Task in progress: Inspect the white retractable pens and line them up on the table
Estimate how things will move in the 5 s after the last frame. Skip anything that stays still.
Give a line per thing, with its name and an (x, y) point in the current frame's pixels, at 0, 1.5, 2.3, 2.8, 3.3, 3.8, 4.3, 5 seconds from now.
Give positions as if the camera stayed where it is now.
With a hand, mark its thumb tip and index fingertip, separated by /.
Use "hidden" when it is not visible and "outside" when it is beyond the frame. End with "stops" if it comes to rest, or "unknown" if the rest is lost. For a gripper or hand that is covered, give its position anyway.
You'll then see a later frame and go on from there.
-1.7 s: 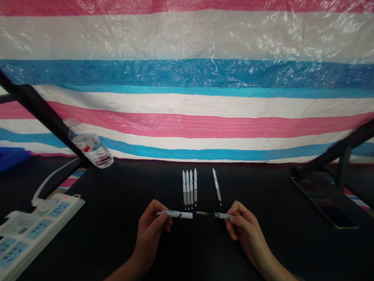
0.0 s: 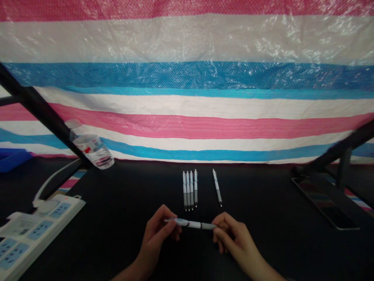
white retractable pen with grey grip: (192, 224) (189, 216) (181, 222) (179, 219) (178, 220) (180, 192) (181, 195) (182, 191)
left hand: (175, 219)/(176, 223) (183, 213)/(184, 212) (184, 210)/(178, 192) (181, 206)/(175, 189) (179, 205)/(173, 191) (182, 183)/(177, 170) (179, 205)/(178, 187) (183, 222)/(191, 201)
right hand: (212, 226)/(213, 233) (214, 220)/(215, 254) (207, 231)/(208, 253) (207, 233)/(208, 253) (207, 232)/(209, 253) (208, 231)/(208, 249) (220, 217)/(214, 218) (222, 214)/(211, 201)

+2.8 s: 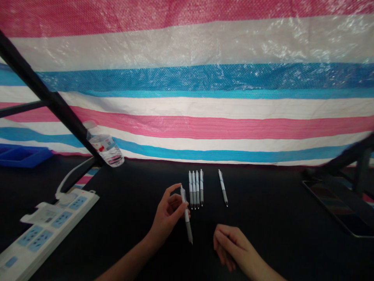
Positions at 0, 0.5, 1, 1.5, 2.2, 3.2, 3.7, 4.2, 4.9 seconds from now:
white retractable pen with grey grip: (186, 215) (185, 216) (186, 190) (187, 193) (189, 190) stops
white retractable pen with grey grip: (223, 187) (223, 187) (223, 187) (223, 187) (223, 188) (219, 223) (200, 231) (202, 225) (196, 222)
left hand: (188, 203)/(182, 187) (186, 202)/(180, 189) (189, 181)/(184, 169) (185, 202)/(185, 186) (189, 219)/(198, 199) (199, 236)/(194, 206) (193, 229)/(189, 234) (191, 223)/(190, 226) (184, 218)/(184, 223)
right hand: (213, 230)/(214, 251) (213, 230)/(215, 250) (214, 229)/(214, 247) (227, 216)/(220, 217) (228, 214)/(216, 201) (236, 218)/(240, 224) (216, 231)/(213, 239) (216, 228)/(214, 224) (220, 218)/(220, 234)

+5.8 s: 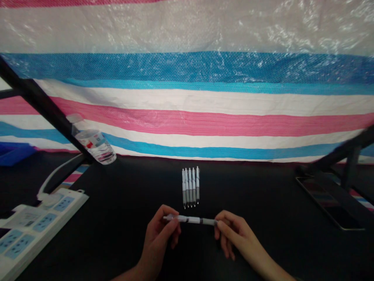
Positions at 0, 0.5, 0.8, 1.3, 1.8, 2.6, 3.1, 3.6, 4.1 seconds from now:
white retractable pen with grey grip: (192, 220) (192, 215) (190, 212) (195, 222) (195, 228) (190, 222) (190, 223) (191, 223) (183, 210)
left hand: (178, 215)/(178, 220) (174, 210)/(173, 216) (171, 209)/(170, 213) (182, 218)/(179, 223) (185, 223)/(181, 227) (182, 218)/(178, 223) (183, 217)/(180, 222) (191, 223)/(187, 222) (184, 206)/(175, 182)
right hand: (214, 221)/(215, 230) (225, 217)/(229, 220) (229, 215)/(233, 218) (217, 227)/(219, 225) (217, 223)/(220, 250) (213, 227)/(207, 226) (213, 229)/(213, 248) (213, 223)/(211, 251) (209, 227)/(199, 236)

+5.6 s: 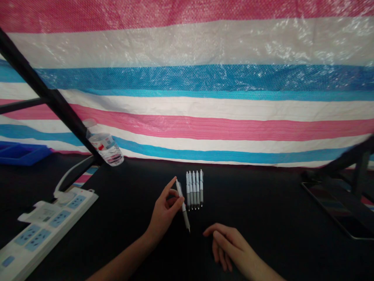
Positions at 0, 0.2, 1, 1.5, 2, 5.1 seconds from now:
white retractable pen with grey grip: (188, 190) (188, 190) (188, 190) (188, 190) (196, 191) (200, 196)
white retractable pen with grey grip: (183, 205) (180, 201) (184, 191) (185, 191) (194, 190) (194, 192)
white retractable pen with grey grip: (191, 190) (191, 190) (191, 190) (191, 190) (199, 191) (204, 192)
white retractable pen with grey grip: (195, 190) (195, 190) (195, 190) (195, 190) (202, 190) (207, 193)
white retractable pen with grey grip: (198, 190) (198, 190) (198, 190) (198, 190) (205, 190) (211, 193)
white retractable pen with grey grip: (202, 188) (202, 188) (202, 188) (202, 188) (208, 188) (215, 192)
left hand: (183, 197)/(176, 179) (181, 193)/(172, 176) (182, 202)/(184, 186) (180, 205)/(184, 193) (184, 216)/(193, 203) unknown
right hand: (211, 230)/(203, 238) (211, 230)/(203, 239) (213, 229)/(207, 231) (215, 216)/(209, 207) (216, 213)/(211, 196) unknown

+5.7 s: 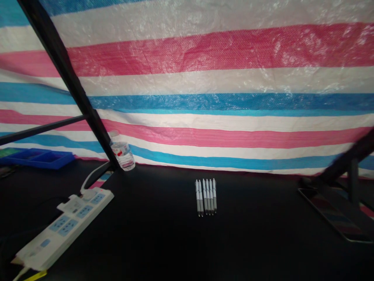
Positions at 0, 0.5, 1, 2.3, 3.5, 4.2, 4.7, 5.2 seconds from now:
white retractable pen with grey grip: (198, 197) (198, 197) (198, 197) (204, 195) (204, 198) (201, 211) (201, 215) (201, 217)

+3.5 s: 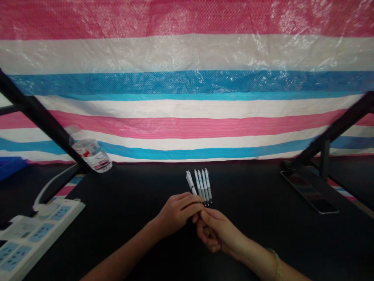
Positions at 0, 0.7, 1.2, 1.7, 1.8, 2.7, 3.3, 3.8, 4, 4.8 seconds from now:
white retractable pen with grey grip: (193, 191) (191, 205) (191, 210) (191, 211) (191, 211) (191, 212) (192, 213) (184, 200) (187, 204) (191, 208)
left hand: (198, 210)/(206, 211) (191, 192)/(193, 193) (190, 192)/(193, 191) (191, 192)/(193, 192) (191, 192)/(192, 192) (190, 192)/(192, 192) (190, 193)/(189, 194) (179, 180)/(179, 182) (182, 184)/(182, 185) (187, 193)/(188, 191)
right hand: (201, 208)/(196, 221) (194, 221)/(189, 234) (195, 223)/(190, 232) (195, 220)/(189, 229) (195, 221)/(191, 229) (193, 228)/(192, 233) (194, 241)/(192, 240) (195, 251)/(192, 246) (194, 249)/(192, 244) (197, 223)/(194, 230)

